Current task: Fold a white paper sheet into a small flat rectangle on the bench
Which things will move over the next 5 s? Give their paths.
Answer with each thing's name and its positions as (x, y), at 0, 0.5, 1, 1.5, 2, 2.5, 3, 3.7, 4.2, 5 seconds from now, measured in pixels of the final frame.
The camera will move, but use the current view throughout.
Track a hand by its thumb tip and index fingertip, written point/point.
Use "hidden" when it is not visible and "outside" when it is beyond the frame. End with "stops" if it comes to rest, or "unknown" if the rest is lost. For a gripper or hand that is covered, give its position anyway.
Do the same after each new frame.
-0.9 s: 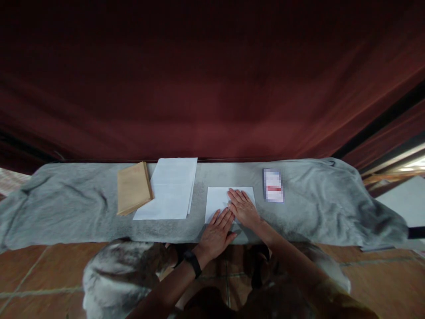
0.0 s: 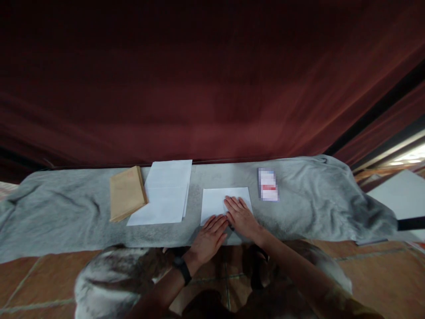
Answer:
left hand: (225, 235)/(231, 223) (226, 215)/(229, 209) (230, 205)/(230, 194) (228, 221)/(227, 206) (229, 205)/(229, 193) (229, 213)/(230, 199) (229, 229)/(233, 215) (225, 233)/(231, 225) (228, 207)/(229, 196) (230, 210)/(229, 198)
right hand: (228, 214)/(223, 202) (232, 223)/(224, 213) (235, 211)/(228, 213) (232, 207)/(231, 195) (234, 206)/(231, 195) (234, 207)/(231, 195) (232, 205)/(230, 194) (227, 211)/(223, 199) (228, 212)/(223, 199) (236, 211)/(227, 208)

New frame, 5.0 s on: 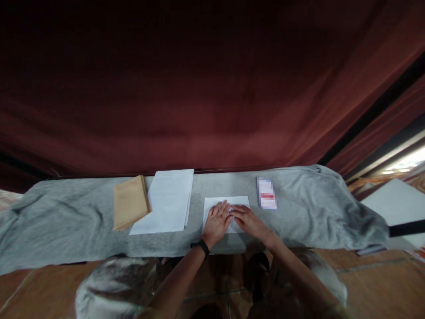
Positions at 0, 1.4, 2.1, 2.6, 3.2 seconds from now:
left hand: (231, 218)/(230, 206) (232, 249)/(232, 231) (226, 223)/(223, 209) (234, 227)/(235, 213) (239, 232)/(234, 213)
right hand: (237, 219)/(228, 216) (228, 216)/(225, 205) (235, 219)/(232, 209) (249, 213)/(251, 205) (248, 210)/(248, 208)

